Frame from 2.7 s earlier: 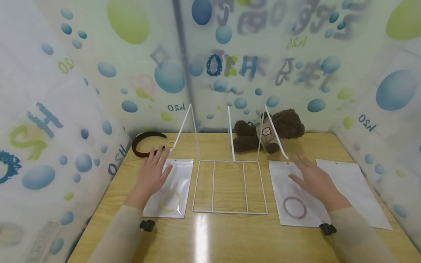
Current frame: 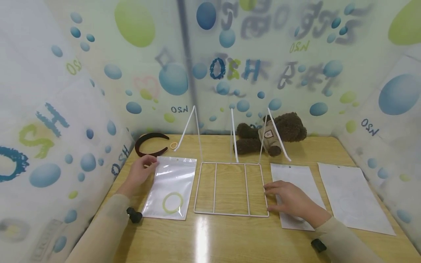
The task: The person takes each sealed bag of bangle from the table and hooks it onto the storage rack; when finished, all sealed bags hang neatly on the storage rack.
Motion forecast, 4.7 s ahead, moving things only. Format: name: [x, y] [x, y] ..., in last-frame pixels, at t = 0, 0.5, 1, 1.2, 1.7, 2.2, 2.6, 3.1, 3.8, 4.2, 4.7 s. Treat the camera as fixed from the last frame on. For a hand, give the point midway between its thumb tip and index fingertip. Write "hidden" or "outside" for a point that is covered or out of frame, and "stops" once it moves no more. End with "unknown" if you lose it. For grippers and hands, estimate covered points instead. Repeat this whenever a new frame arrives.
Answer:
sealed bag with yellow-green bangle: [170, 188] [170, 186] [168, 181] [168, 180] [170, 174] [175, 179] [171, 177] [174, 172] [180, 159] [184, 150] [189, 148]
left hand: [155, 161] [150, 158] [142, 154] [142, 154] [142, 153] [142, 154] [133, 153] [140, 148] [150, 135] [154, 130] [154, 131]

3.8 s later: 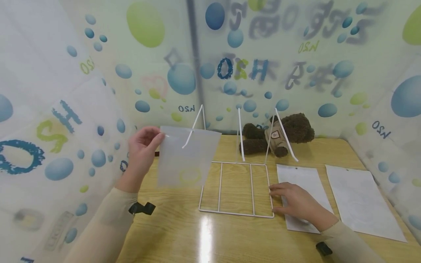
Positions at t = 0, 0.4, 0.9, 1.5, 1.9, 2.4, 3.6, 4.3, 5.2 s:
sealed bag with yellow-green bangle: [186, 157] [191, 148] [195, 147] stops
left hand: [158, 133] [162, 128] [162, 129] [156, 151] [176, 179] [196, 195] [199, 202] stops
right hand: [267, 202] [268, 202] [268, 203] [268, 203] [268, 203] [268, 202] [275, 196] [299, 174] [309, 170]

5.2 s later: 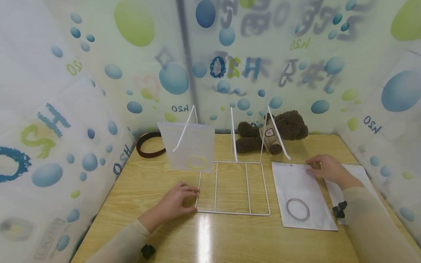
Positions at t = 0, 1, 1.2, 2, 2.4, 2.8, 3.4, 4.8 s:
sealed bag with brown bangle: [301, 195] [301, 195] [302, 195] [304, 196] [305, 195] [305, 193] [300, 191] [260, 191]
right hand: [303, 167] [306, 166] [308, 165] [312, 165] [316, 166] [322, 166] [328, 169] [286, 173]

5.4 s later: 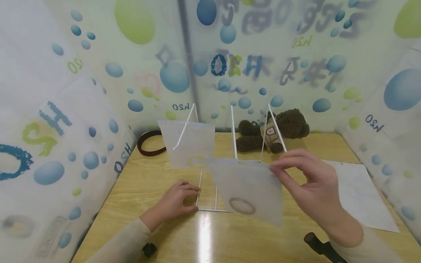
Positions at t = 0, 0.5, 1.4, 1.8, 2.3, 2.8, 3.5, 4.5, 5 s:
sealed bag with brown bangle: [247, 188] [245, 184] [245, 174] [236, 173] [241, 174] stops
right hand: [269, 168] [265, 165] [261, 157] [269, 154] [293, 157] [320, 157] [346, 160] [353, 167] [358, 170]

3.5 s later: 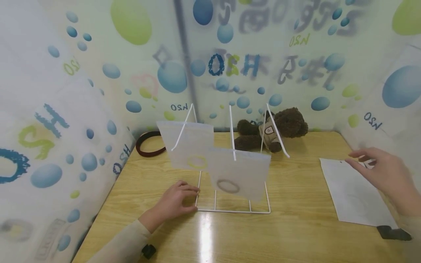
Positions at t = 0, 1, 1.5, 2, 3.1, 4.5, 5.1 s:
right hand: [345, 159] [352, 166] [357, 168] unknown

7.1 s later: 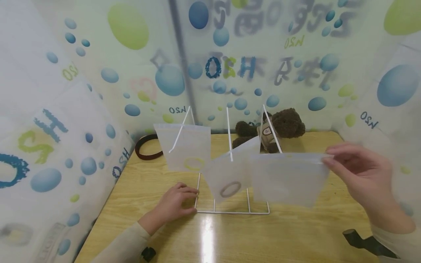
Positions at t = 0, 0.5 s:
right hand: [326, 158] [316, 155]

